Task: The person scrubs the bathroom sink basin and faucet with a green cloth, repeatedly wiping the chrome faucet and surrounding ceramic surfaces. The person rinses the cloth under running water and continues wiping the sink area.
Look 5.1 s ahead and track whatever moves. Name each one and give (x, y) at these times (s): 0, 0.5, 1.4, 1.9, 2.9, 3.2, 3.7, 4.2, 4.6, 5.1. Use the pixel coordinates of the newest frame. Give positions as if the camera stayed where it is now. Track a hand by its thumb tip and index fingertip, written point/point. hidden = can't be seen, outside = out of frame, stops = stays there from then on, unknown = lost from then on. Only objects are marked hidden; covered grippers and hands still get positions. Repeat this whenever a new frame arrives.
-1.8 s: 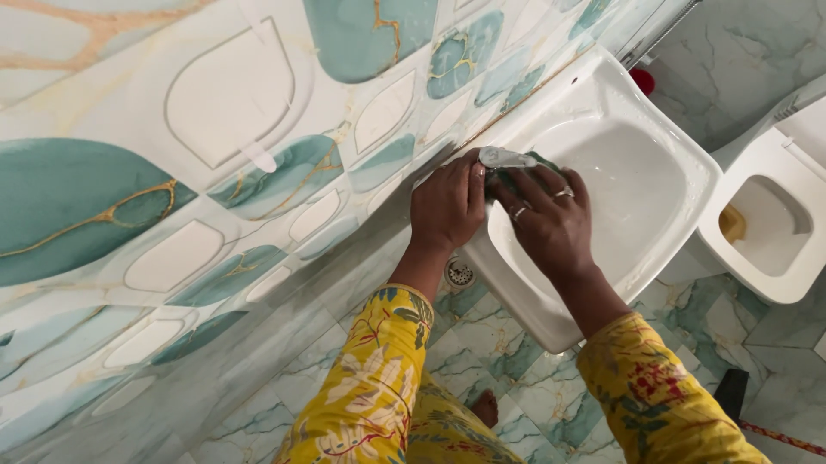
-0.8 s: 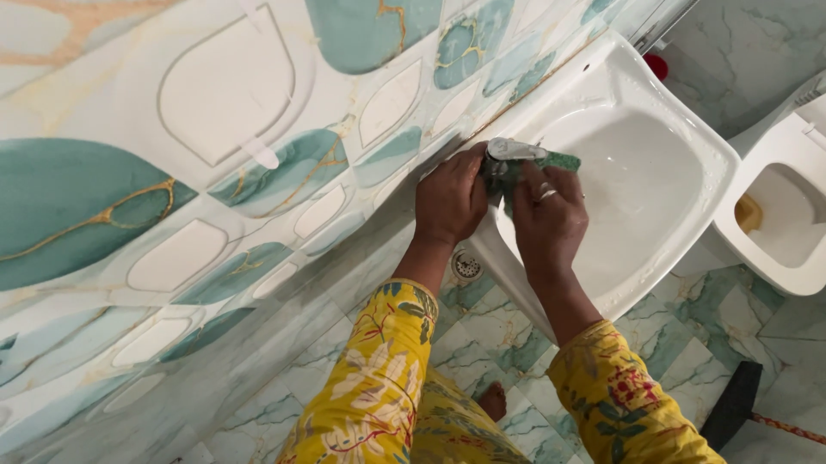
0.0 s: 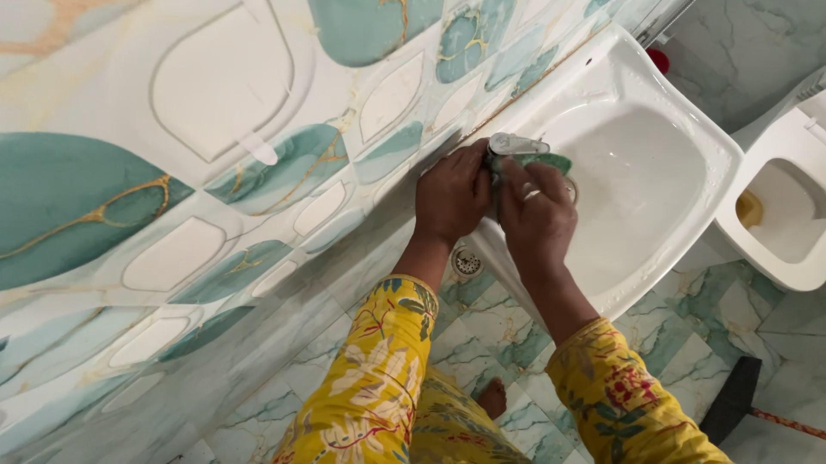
green scouring cloth: (534, 165) (536, 165) (534, 168) (532, 170) (526, 163) (526, 174) (517, 191) (509, 207) (504, 186) (503, 206)
right hand: (504, 178)/(507, 162) (509, 177)/(509, 163) (502, 183)/(502, 167) (516, 175)/(516, 162) (503, 176)/(500, 162) (499, 197)/(494, 177) (488, 204)/(482, 187) (514, 205)/(513, 196) (500, 198)/(502, 202) (496, 234)/(490, 215)

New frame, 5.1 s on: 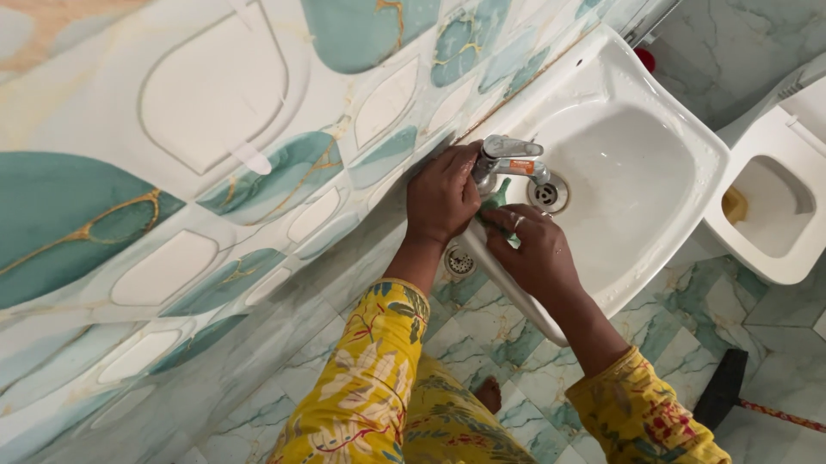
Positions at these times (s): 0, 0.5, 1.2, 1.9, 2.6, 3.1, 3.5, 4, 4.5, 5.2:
green scouring cloth: (498, 204) (502, 216) (504, 200) (505, 183) (506, 180) (492, 176) (482, 214) (480, 195) (495, 240) (474, 205)
left hand: (466, 169)/(478, 142) (464, 170)/(477, 143) (465, 170)/(477, 144) (466, 170)/(477, 144) (464, 167)/(477, 143) (441, 178)/(459, 148) (429, 187)/(441, 152) (432, 191)/(444, 161) (429, 196)/(448, 161) (434, 197)/(453, 164)
right hand: (492, 233)/(486, 213) (505, 210)/(504, 203) (495, 212)/(484, 199) (494, 206)/(479, 192) (492, 201)/(477, 189) (453, 183)/(451, 175) (483, 235)/(469, 222) (470, 221)/(454, 196) (506, 256)/(485, 243) (471, 216)/(468, 213)

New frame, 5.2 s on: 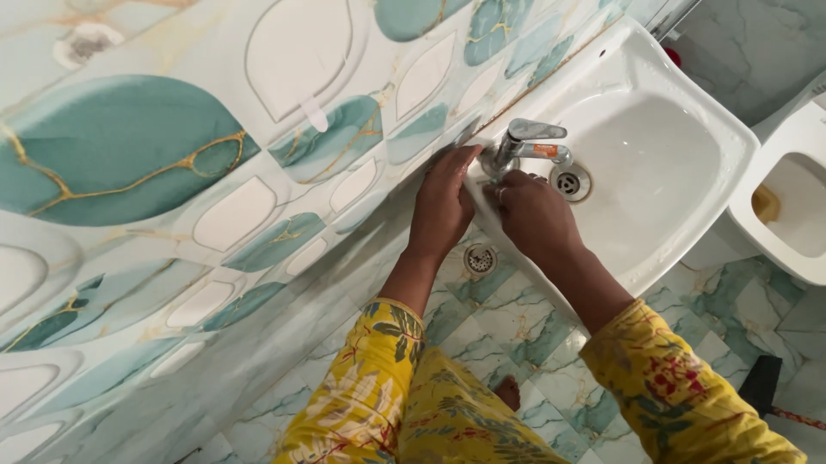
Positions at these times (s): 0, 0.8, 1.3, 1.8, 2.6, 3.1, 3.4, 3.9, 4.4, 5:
green scouring cloth: (496, 189) (485, 176) (483, 171) (484, 168) (495, 189) (516, 180) (514, 185) (515, 179) hidden hidden
left hand: (458, 180)/(477, 147) (464, 171)/(479, 140) (465, 171)/(481, 142) (465, 174)/(479, 143) (466, 185)/(482, 172) (480, 189)/(489, 176) (482, 193)/(493, 174) (484, 191)/(493, 172) (482, 193)/(491, 174) (477, 191)/(490, 172)
right hand: (493, 200)/(490, 198) (486, 187)/(481, 180) (483, 178)/(483, 182) (482, 184)/(473, 179) (498, 200)/(485, 191) (524, 187)/(506, 179) (520, 193)/(507, 187) (519, 184)/(508, 177) (517, 178)/(520, 189) (513, 186)/(509, 181)

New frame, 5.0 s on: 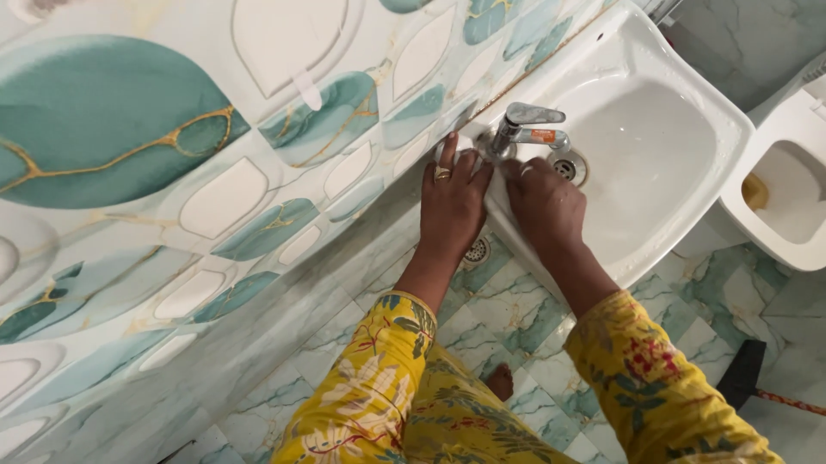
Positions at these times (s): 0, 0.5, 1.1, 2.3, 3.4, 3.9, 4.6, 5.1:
green scouring cloth: hidden hidden (501, 172) (517, 213) (496, 183) (478, 154) (475, 161) (470, 136)
left hand: (474, 183)/(487, 164) (478, 189)/(489, 165) (452, 212)/(440, 160) (442, 184)/(456, 178) (440, 186)/(458, 180) (440, 184)/(454, 182) (424, 183)/(452, 187) (428, 181)/(448, 187)
right hand: (511, 177)/(506, 172) (515, 166)/(509, 155) (474, 190)/(476, 159) (518, 255)/(508, 193) (495, 201)/(485, 177) (485, 169)/(474, 146) (449, 196)/(437, 179) (465, 195)/(448, 181)

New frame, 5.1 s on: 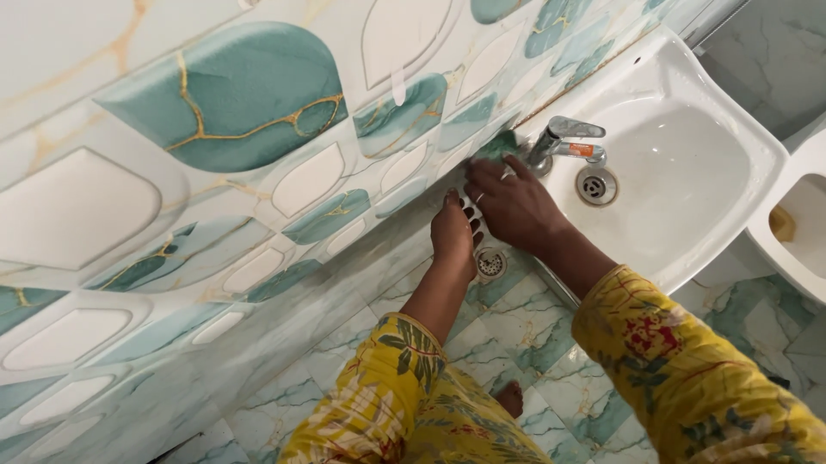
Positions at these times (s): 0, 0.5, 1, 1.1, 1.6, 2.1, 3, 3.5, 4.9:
green scouring cloth: (496, 151) (489, 158) (538, 213) (562, 215) (540, 140) (552, 142) (547, 139) (564, 168) (542, 165)
left hand: (451, 192)/(469, 199) (461, 180)/(475, 179) (505, 179)/(506, 145) (515, 175)/(514, 139) (534, 159)/(522, 153) (535, 159)/(522, 148) (533, 156)/(527, 145) (539, 151)/(529, 141) (524, 151)/(523, 136)
right hand: (488, 206)/(472, 192) (499, 173)/(488, 149) (533, 233)/(526, 200) (564, 216)/(561, 198) (567, 155)/(546, 130) (564, 151)/(553, 131) (549, 161)/(529, 144) (570, 187)/(553, 160) (553, 171)/(550, 160)

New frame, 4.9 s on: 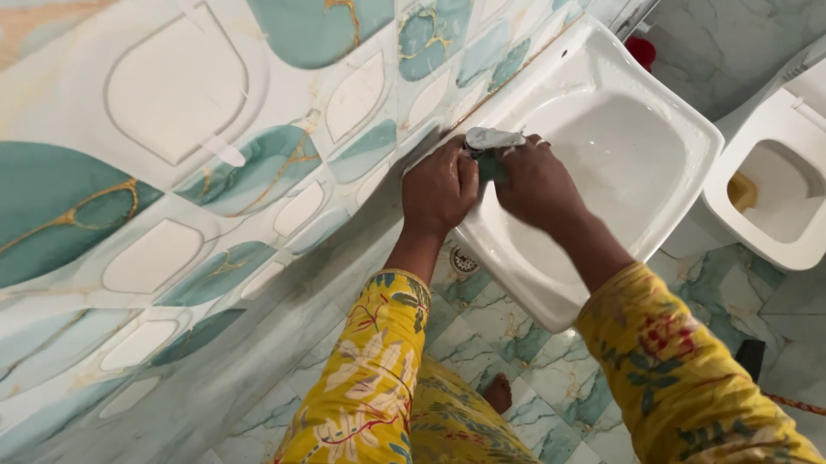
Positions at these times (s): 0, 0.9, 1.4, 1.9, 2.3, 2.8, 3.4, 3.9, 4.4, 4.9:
green scouring cloth: (490, 165) (499, 150) (517, 179) (555, 177) (491, 180) (485, 181) (492, 172) (493, 179) stops
right hand: (502, 171)/(499, 159) (498, 172)/(490, 167) (526, 149)/(515, 149) (546, 173)/(572, 160) (473, 205)/(481, 197) (480, 199)/(481, 196) (487, 207)/(480, 206) (488, 206)/(479, 199) (492, 196)/(483, 195) (487, 208)/(481, 206)

